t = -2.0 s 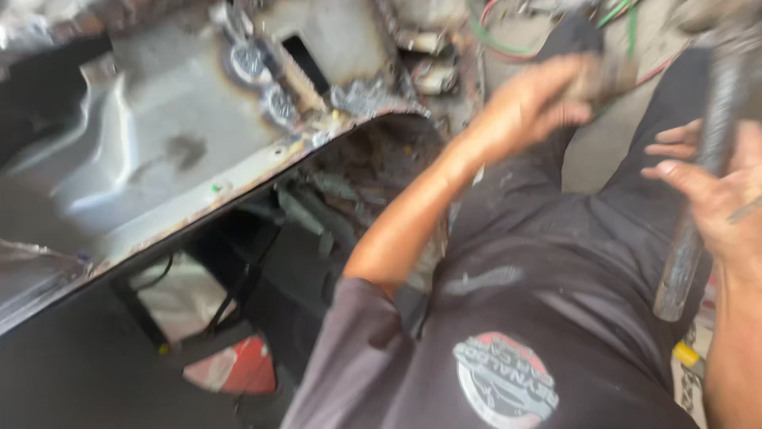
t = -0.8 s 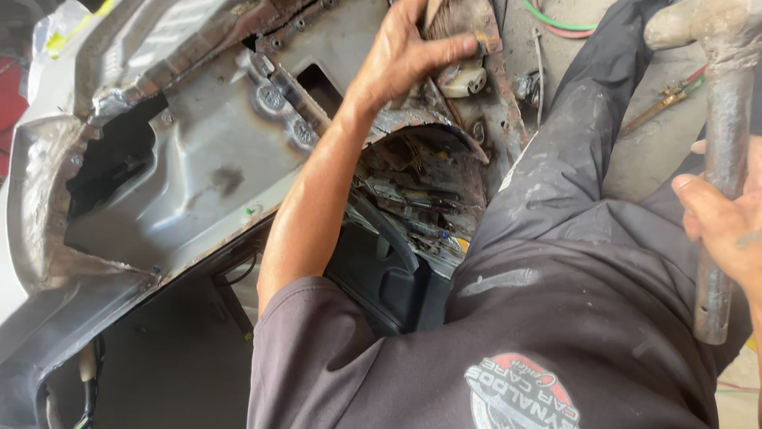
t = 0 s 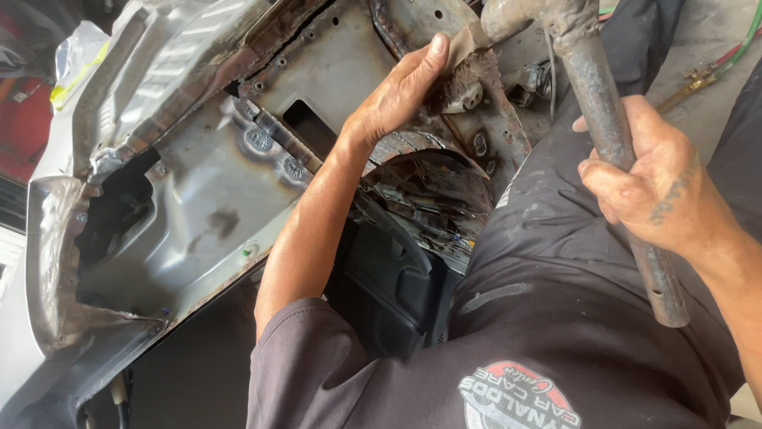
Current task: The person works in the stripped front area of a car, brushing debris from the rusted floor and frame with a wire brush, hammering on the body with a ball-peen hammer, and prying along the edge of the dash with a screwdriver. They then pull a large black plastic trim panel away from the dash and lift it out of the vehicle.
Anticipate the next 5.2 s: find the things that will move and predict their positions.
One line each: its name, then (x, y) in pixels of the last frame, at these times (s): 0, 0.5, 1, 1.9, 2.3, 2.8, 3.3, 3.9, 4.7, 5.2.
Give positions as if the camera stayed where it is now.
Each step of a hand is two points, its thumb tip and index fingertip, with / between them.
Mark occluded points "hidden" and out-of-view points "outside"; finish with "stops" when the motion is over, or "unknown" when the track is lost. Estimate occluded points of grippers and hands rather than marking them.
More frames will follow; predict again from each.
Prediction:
ball-peen hammer with metal handle: (607, 131) (615, 132) (665, 143) (659, 135) (685, 133) (620, 139) (665, 139) (679, 132) (712, 121) (749, 125)
wooden-handled wire brush: (458, 57) (463, 64) (456, 54) (460, 70) (479, 55) (488, 63) (490, 67) (503, 77) (502, 73) (512, 83)
left hand: (451, 52)/(463, 45) (452, 55)/(459, 55) (441, 51)/(448, 57) (453, 57)/(458, 67) (466, 47)/(477, 40) (475, 56)/(478, 60) (476, 62)/(483, 61) (497, 59)/(502, 75) (495, 66)/(496, 84) (508, 69)/(507, 90)
right hand: (588, 166)/(586, 130) (600, 157)/(608, 129) (620, 178)/(633, 138) (624, 164)/(632, 137) (650, 180)/(661, 154) (608, 186)/(606, 161) (627, 173)/(634, 151) (649, 182)/(657, 162) (650, 161)/(661, 147) (696, 163)/(705, 163)

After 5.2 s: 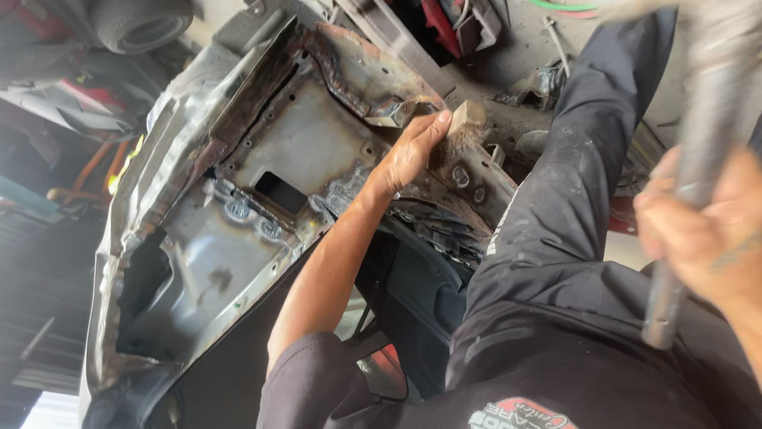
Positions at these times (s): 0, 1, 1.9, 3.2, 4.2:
ball-peen hammer with metal handle: (700, 155) (687, 174) (704, 177) (467, 194) (679, 274)
wooden-handled wire brush: (461, 123) (464, 128) (386, 122) (361, 136) (333, 115)
left hand: (448, 115)/(462, 127) (449, 114)/(468, 117) (365, 121)/(388, 116) (335, 135)/(362, 129) (315, 125)/(350, 104)
right hand: (647, 198)/(658, 198) (639, 206)/(651, 193) (589, 227)/(590, 209) (477, 222)/(488, 200) (635, 184)/(642, 160)

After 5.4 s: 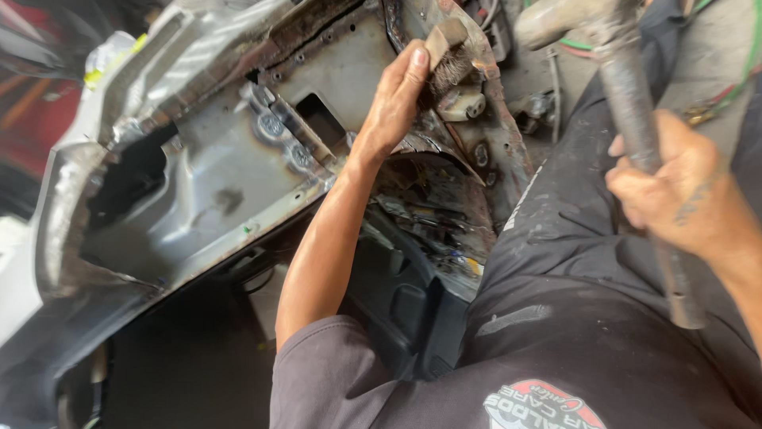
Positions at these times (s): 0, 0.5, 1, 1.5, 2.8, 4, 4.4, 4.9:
ball-peen hammer with metal handle: (641, 143) outside (590, 231) (436, 203) outside outside outside (574, 115)
wooden-handled wire brush: (441, 54) (534, 202) (546, 198) (438, 150) (471, 136) (415, 113) (387, 93) (397, 98)
left hand: (426, 48)/(437, 68) (516, 200)/(532, 194) (520, 197)/(538, 186) (423, 121)/(435, 115) (527, 143)/(504, 114) (467, 102)/(441, 96) (417, 64)/(413, 74) (432, 61)/(426, 73)
right hand: (628, 180)/(632, 160) outside (609, 226)/(613, 164) (421, 154)/(439, 136) outside outside (757, 149)/outside (569, 147)/(568, 116)

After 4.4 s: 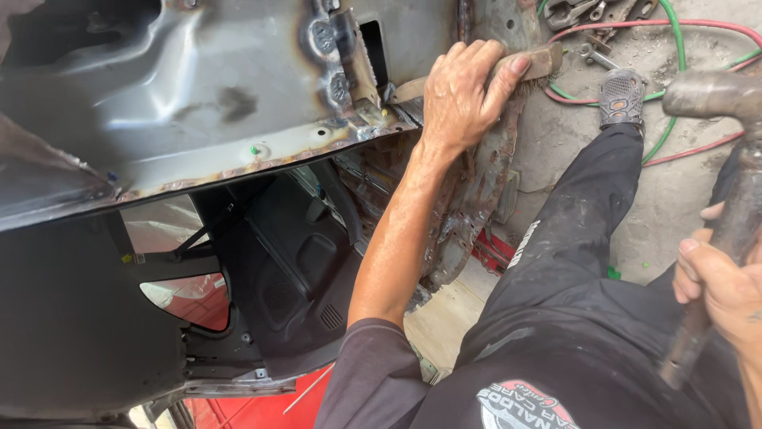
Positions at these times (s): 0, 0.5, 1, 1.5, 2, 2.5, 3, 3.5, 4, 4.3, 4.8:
ball-peen hammer with metal handle: (735, 226) (634, 184) (698, 202) (470, 219) (428, 137) (431, 165) stops
wooden-handled wire brush: (476, 75) (475, 81) (513, 194) (436, 180) (427, 187) stops
long flat screwdriver: hidden hidden hidden hidden (400, 188) (378, 211) (501, 216) (472, 204) (466, 186) (465, 185) (476, 167)
left hand: (525, 64)/(503, 66) (532, 67)/(508, 71) (568, 205)/(547, 196) (457, 189)/(458, 175) (424, 192)/(409, 185) (405, 222)/(388, 214) (451, 223)/(446, 205) (362, 129)/(344, 111) (369, 120)/(366, 107) (369, 121)/(365, 108) (367, 128)/(363, 109)
right hand: (693, 245)/(711, 223) (603, 199)/(616, 175) (675, 214)/(697, 202) (489, 223)/(484, 195) (431, 133)/(413, 113) (434, 205)/(439, 193) (524, 271)/(521, 238) (493, 247)/(490, 210) (486, 222)/(482, 188) (487, 221)/(481, 189) (496, 197)/(491, 168)

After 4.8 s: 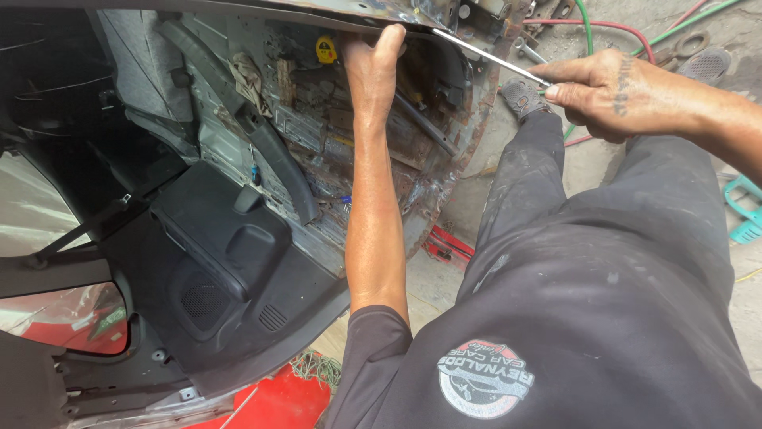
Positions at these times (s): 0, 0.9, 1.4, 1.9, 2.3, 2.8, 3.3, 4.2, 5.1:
long flat screwdriver: (522, 72) (503, 100) (521, 71) (511, 106) (463, 97) (441, 98) (436, 65) (440, 75) (445, 56)
large black plastic trim panel: (316, 19) (311, 21) (302, 21) (272, 26) (270, 33) (273, 37) (271, 33) (274, 29) (272, 19)
left hand: (396, 31)/(387, 14) (419, 28)/(414, 23) (420, 36)/(416, 35) (416, 40)/(414, 44) (416, 45)/(412, 38) (416, 46)/(417, 51) (415, 41)/(416, 55) (420, 41)/(420, 55) (407, 37)/(402, 37)
right hand: (548, 96)/(530, 77) (531, 133)/(517, 104) (557, 99)/(535, 74) (559, 148)/(540, 116) (517, 135)/(483, 98) (492, 144)/(460, 101) (500, 104)/(465, 68) (502, 118)/(472, 80) (518, 88)/(476, 55)

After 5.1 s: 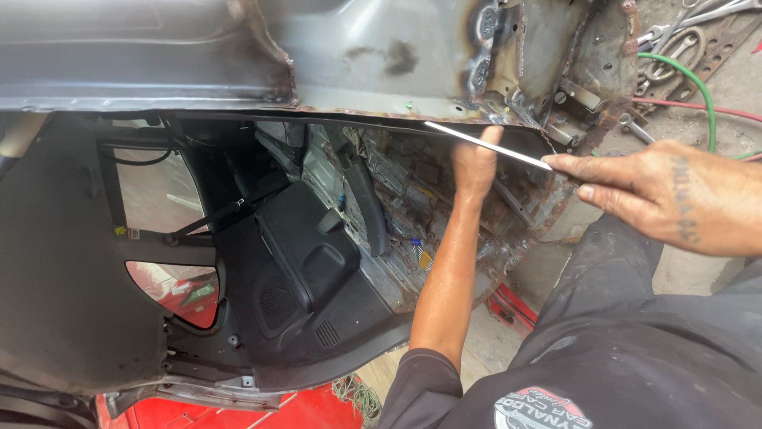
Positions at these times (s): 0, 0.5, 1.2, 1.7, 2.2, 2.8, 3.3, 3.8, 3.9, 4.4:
long flat screwdriver: (524, 158) (523, 151) (630, 207) (607, 185) (622, 149) (641, 169) (593, 179) (609, 194) (590, 194) (596, 238)
large black plastic trim panel: (387, 123) (382, 159) (407, 132) (438, 103) (505, 109) (464, 59) (459, 76) (385, 99) (379, 106) (348, 124)
left hand: (496, 128)/(492, 127) (469, 144)/(469, 145) (500, 135)/(500, 128) (514, 131)/(515, 132) (517, 131)/(515, 137) (535, 117)/(536, 115) (396, 113)/(348, 90) (371, 129)/(301, 108) (376, 132)/(302, 112) (385, 136)/(330, 108)
right hand: (590, 198)/(554, 161) (595, 182)/(557, 148) (687, 260)/(670, 227) (641, 225)/(630, 198) (664, 189)/(652, 158) (679, 218)/(672, 183) (622, 236)/(619, 193) (626, 235)/(619, 200) (604, 237)/(601, 200) (622, 278)/(618, 244)

